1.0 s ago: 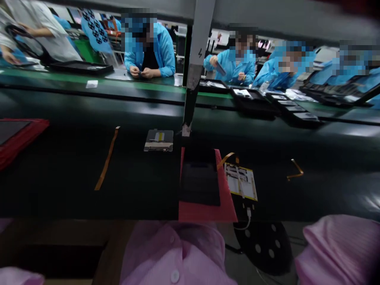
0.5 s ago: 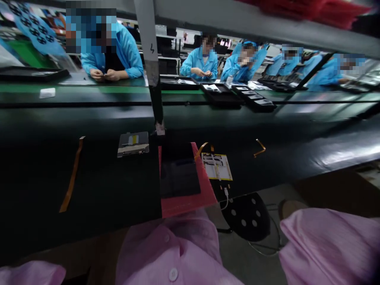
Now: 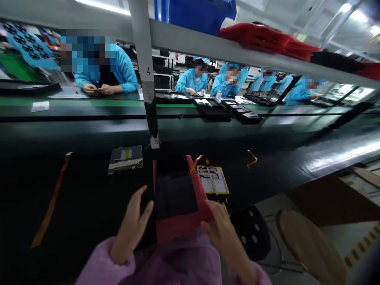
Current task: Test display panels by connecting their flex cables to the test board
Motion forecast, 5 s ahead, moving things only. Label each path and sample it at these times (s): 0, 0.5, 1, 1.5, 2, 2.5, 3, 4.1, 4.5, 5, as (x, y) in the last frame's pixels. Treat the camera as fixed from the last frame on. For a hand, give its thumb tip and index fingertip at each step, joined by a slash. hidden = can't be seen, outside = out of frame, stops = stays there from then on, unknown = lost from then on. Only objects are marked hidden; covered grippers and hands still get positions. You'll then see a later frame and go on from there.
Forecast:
display panel with black front and silver back: (175, 188) (171, 187) (177, 184) (219, 171) (233, 171) (266, 192) (244, 193) (166, 185) (172, 190) (174, 184)
orange flex cable: (196, 162) (196, 162) (196, 164) (203, 182) (213, 176) (243, 186) (242, 188) (191, 184) (196, 188) (198, 181)
left hand: (147, 201)/(143, 188) (151, 205)/(148, 198) (174, 199)/(165, 180) (165, 209)/(167, 198) (199, 183)/(202, 183) (215, 179)/(218, 176) (207, 173)/(203, 165) (167, 145)/(167, 148) (172, 147)/(171, 149) (176, 156)/(168, 146)
right hand: (206, 219)/(206, 201) (186, 225)/(189, 205) (184, 211)/(186, 192) (205, 192)/(204, 207) (214, 188)/(206, 203) (264, 203)/(261, 216) (275, 206)/(281, 217) (175, 274)/(179, 275) (223, 198)/(222, 188) (181, 222)/(175, 202)

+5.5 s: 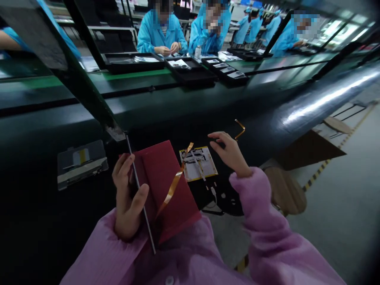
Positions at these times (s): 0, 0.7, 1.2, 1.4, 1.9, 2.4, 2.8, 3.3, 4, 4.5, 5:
display panel with black front and silver back: (146, 189) (151, 183) (150, 183) (150, 184) (147, 190) (139, 198) (137, 191) stops
orange flex cable: (178, 176) (180, 174) (180, 173) (180, 173) (178, 176) (163, 183) (155, 182) (154, 182) (159, 182) stops
right hand: (210, 145)/(205, 140) (205, 155)/(201, 151) (206, 155)/(201, 151) (211, 153)/(206, 147) (210, 160)/(205, 145) (207, 159)/(205, 144) (206, 159)/(205, 143) unknown

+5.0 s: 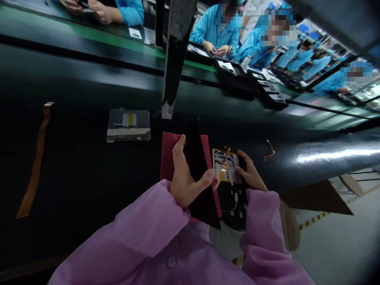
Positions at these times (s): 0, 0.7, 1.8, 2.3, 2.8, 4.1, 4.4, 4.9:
display panel with black front and silver back: (199, 171) (199, 174) hidden (204, 171) (197, 173) (198, 186) (195, 184) (212, 178)
orange flex cable: (223, 170) (225, 170) hidden (231, 169) (224, 177) (223, 181) (221, 179) (241, 178)
left hand: (212, 170)/(185, 137) (208, 170)/(195, 140) unknown
right hand: (235, 166)/(238, 151) (235, 166)/(237, 151) (237, 165)/(235, 154) (236, 163)/(234, 154) (241, 161)/(238, 154) unknown

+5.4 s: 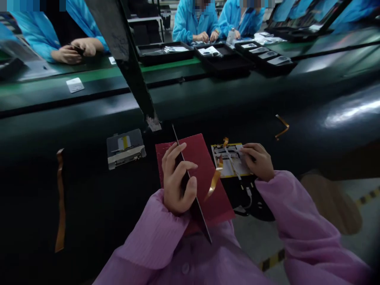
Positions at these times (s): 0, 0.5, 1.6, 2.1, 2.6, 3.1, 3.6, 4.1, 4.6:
display panel with black front and silver back: (191, 186) (192, 183) (188, 184) (195, 181) (185, 191) (185, 189) (187, 186) (189, 184) (192, 188)
orange flex cable: (217, 174) (222, 172) (204, 172) (208, 170) (201, 177) (209, 178) (215, 177) (219, 180) (219, 187)
left hand: (194, 175)/(197, 169) (193, 178)/(197, 168) (197, 175)/(200, 179) (202, 174)/(203, 176) (194, 177)/(195, 179) (192, 177)/(197, 180) stops
right hand: (246, 152)/(239, 151) (251, 162)/(242, 160) (248, 163)/(241, 161) unknown

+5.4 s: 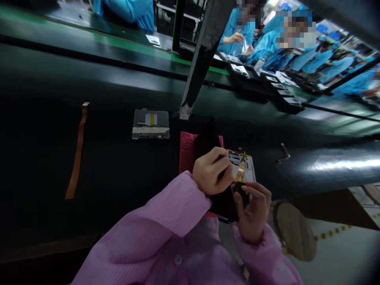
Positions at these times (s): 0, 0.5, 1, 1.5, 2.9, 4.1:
display panel with black front and silver back: (215, 170) (220, 167) (223, 165) (225, 164) (222, 172) (235, 169)
orange flex cable: (240, 172) (234, 175) (234, 174) (235, 170) (219, 161) (239, 140)
left hand: (233, 165)/(231, 172) (226, 162)/(220, 171) (224, 161)/(220, 170) (227, 159)/(222, 170) (223, 163)/(212, 171) (242, 163)/(229, 171)
right hand: (237, 193)/(240, 187) (220, 200)/(217, 195) (220, 205)/(220, 205) (219, 201)/(219, 205) (242, 154)/(239, 154) (261, 144)/(258, 145)

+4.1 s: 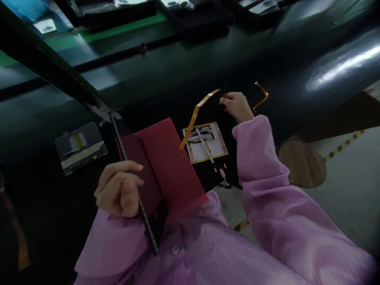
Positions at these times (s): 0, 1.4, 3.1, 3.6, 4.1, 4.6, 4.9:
display panel with black front and silver back: (141, 180) (160, 173) outside outside outside stops
red foam sleeve: (164, 170) (164, 170) outside outside outside stops
orange flex cable: (197, 109) (247, 108) stops
left hand: (136, 175)/(144, 182) (112, 198)/(113, 185) outside unknown
right hand: (222, 101)/(219, 105) (190, 185)/(186, 164) (169, 193)/(167, 188) (168, 197)/(162, 197) (215, 199)/(208, 199) (250, 178)/(242, 173) (210, 131)/(201, 123)

